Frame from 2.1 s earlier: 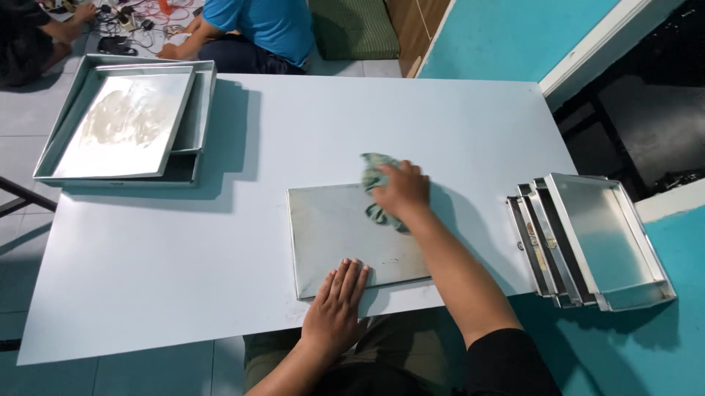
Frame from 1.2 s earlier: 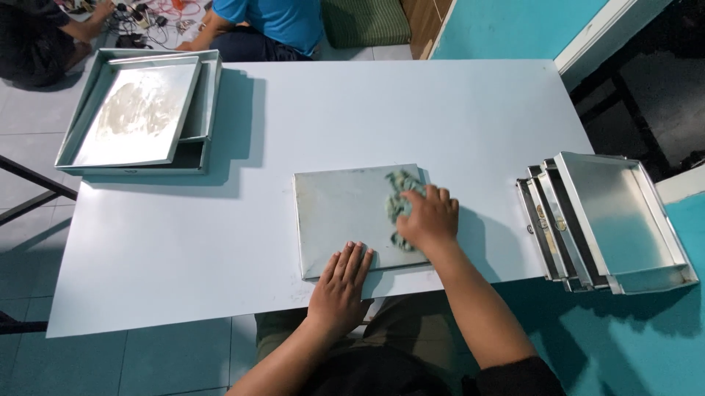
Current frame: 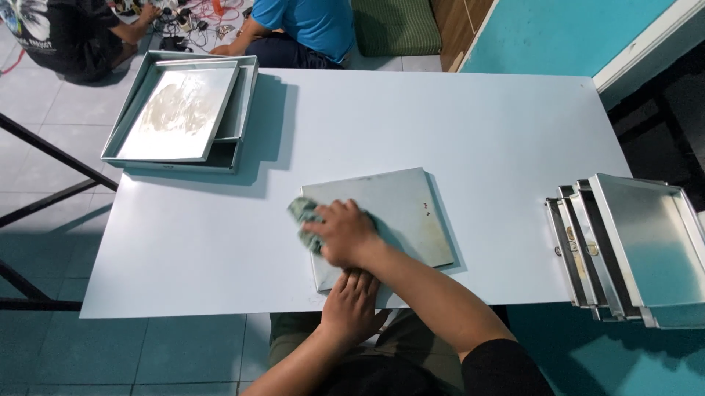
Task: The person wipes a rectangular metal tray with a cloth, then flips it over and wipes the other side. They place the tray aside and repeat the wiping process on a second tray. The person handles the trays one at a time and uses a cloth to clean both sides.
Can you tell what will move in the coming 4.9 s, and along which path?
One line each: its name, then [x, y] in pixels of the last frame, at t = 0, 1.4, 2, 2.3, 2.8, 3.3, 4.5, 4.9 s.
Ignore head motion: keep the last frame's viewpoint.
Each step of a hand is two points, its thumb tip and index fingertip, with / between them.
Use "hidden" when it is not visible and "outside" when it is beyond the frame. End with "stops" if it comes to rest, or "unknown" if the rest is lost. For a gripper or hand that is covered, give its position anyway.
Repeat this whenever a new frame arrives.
green cloth: [315, 224] [493, 272] [493, 272] [493, 272] [493, 272] [493, 272] [493, 272] [484, 266]
shallow rectangular metal tray: [377, 228] outside [434, 274] [423, 244] hidden outside outside outside
left hand: [386, 314]/[378, 269] [353, 310]/[358, 296] [306, 250]/[317, 248] [319, 259]/[318, 243] [348, 272]/[360, 256] [358, 285]/[365, 272] [369, 287]/[371, 272] [255, 211]/[268, 207]
right hand: [327, 243]/[307, 223] [438, 276]/[471, 247] [421, 286]/[414, 272] [388, 301]/[381, 304] [509, 300]/[500, 316] outside/[703, 315] [501, 271]/[515, 264] [446, 260]/[458, 245]

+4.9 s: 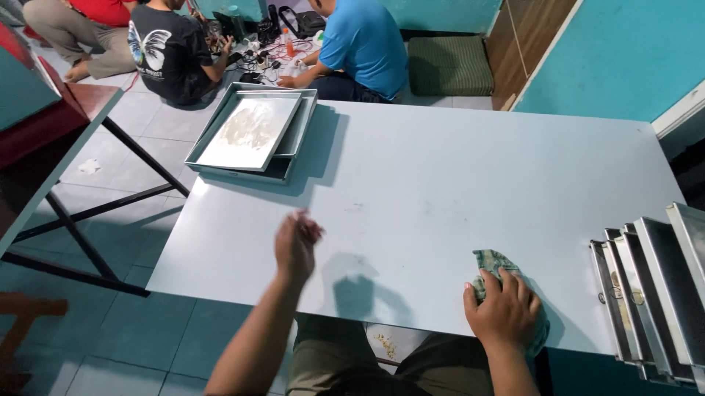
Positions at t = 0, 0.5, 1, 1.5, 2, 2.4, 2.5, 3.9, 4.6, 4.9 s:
green cloth: [507, 295] [512, 298] [511, 300] [509, 295] [514, 294] [506, 296] [505, 294] [498, 287] [436, 271] [432, 251]
shallow metal tray with smears: [249, 132] [251, 131] [251, 131] [314, 114] [404, 232] [391, 242] [389, 245] [387, 252] stops
left hand: [295, 213]/[307, 213] [262, 162]/[274, 174] [258, 163]/[271, 167] [294, 195]/[300, 207] [335, 271]/[333, 285] [325, 277]/[320, 293] [324, 277]/[318, 293] [384, 309]/[380, 296] [381, 302]/[379, 300] [382, 302]/[379, 302]
right hand: [469, 286]/[484, 274] [473, 287]/[483, 278] [473, 289]/[484, 278] [471, 287]/[482, 277] [468, 289]/[488, 274] [484, 300]/[482, 275] [470, 286]/[482, 272] [488, 303]/[511, 288] [441, 295]/[442, 269] [440, 261]/[440, 247]

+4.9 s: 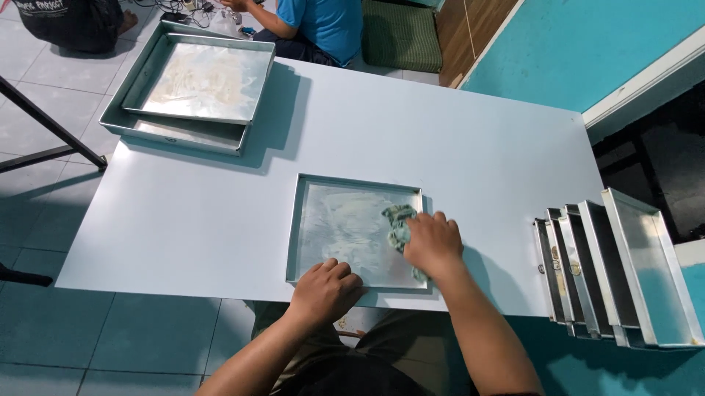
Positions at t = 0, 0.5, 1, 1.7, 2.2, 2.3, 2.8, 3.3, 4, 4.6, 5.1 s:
green cloth: [407, 233] [409, 243] [414, 227] [416, 260] [413, 215] [412, 234] [413, 225] [406, 254] [409, 209] [410, 215] [402, 264]
right hand: [412, 242]/[410, 228] [412, 250]/[410, 243] [414, 230]/[413, 232] [415, 270]/[414, 272] [412, 224]/[413, 225] [412, 240]/[414, 243] [409, 229]/[411, 229] [404, 265]/[406, 262] [402, 219]/[398, 217] [403, 217]/[400, 222] [404, 263]/[394, 261]

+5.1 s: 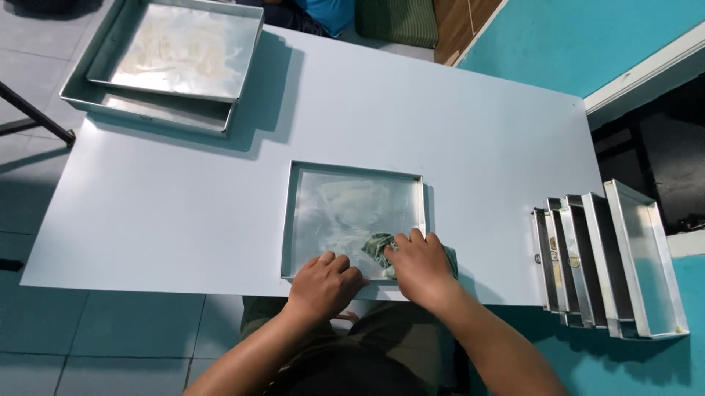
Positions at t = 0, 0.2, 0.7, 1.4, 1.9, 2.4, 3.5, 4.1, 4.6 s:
green cloth: [399, 255] [400, 231] [396, 220] [398, 193] [396, 238] [391, 206] [403, 251] [414, 195] [419, 240]
left hand: [357, 279]/[349, 281] [360, 279]/[349, 281] [358, 279]/[348, 280] [363, 279]/[347, 280] [362, 299]/[349, 278] [365, 280]/[348, 278] stops
right hand: [401, 254]/[390, 252] [395, 230]/[389, 227] [395, 231]/[390, 221] [391, 198]/[388, 201] [392, 244]/[385, 232] [385, 214]/[382, 212] [396, 259]/[397, 251] [401, 201]/[398, 206] [409, 249]/[408, 249]

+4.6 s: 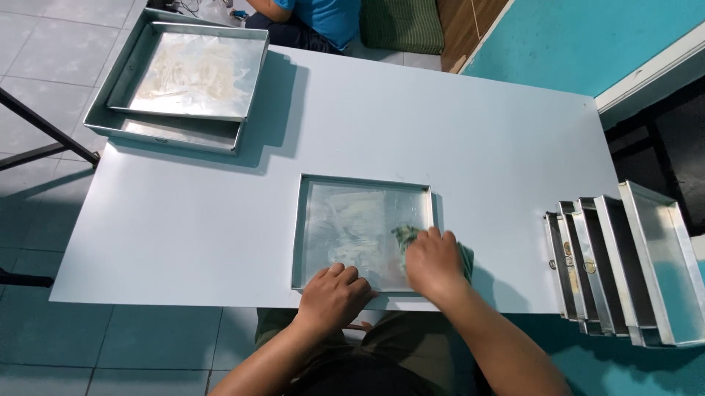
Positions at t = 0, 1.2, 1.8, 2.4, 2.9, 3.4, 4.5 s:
green cloth: [427, 251] [428, 209] [424, 267] [426, 233] [411, 207] [413, 260] [410, 226]
right hand: [417, 261]/[417, 260] [412, 213]/[410, 214] [434, 271]/[428, 246] [424, 240]/[450, 220] [402, 221]/[402, 198] [413, 286]/[399, 267] [415, 237]/[400, 223]

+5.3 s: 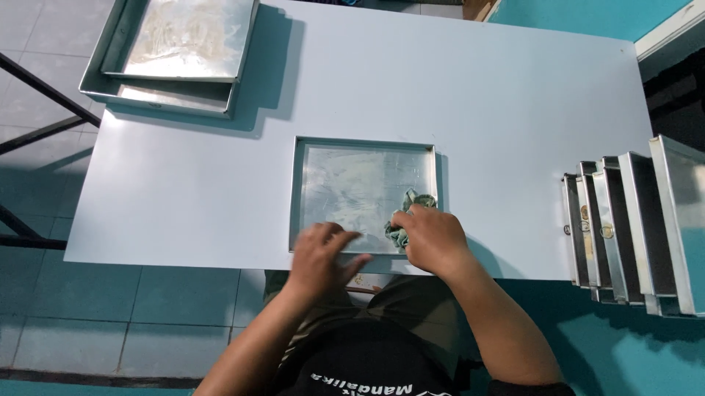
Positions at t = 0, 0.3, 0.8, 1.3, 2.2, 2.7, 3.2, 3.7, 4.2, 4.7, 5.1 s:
green cloth: [410, 220] [406, 220] [335, 223] [369, 224] [350, 216] [352, 216] [371, 222] [322, 218] [390, 220] [316, 215] [409, 198]
left hand: [361, 250]/[355, 236] [291, 212]/[282, 218] [291, 210]/[289, 224] stops
right hand: [412, 242]/[395, 223] [409, 249]/[398, 227] [336, 245]/[328, 228] [365, 239]/[364, 224] [344, 237]/[352, 215] [342, 230]/[352, 213] [368, 236]/[377, 212] [317, 244]/[319, 220] [402, 246]/[392, 224] [317, 243]/[310, 224] [403, 222]/[412, 199]

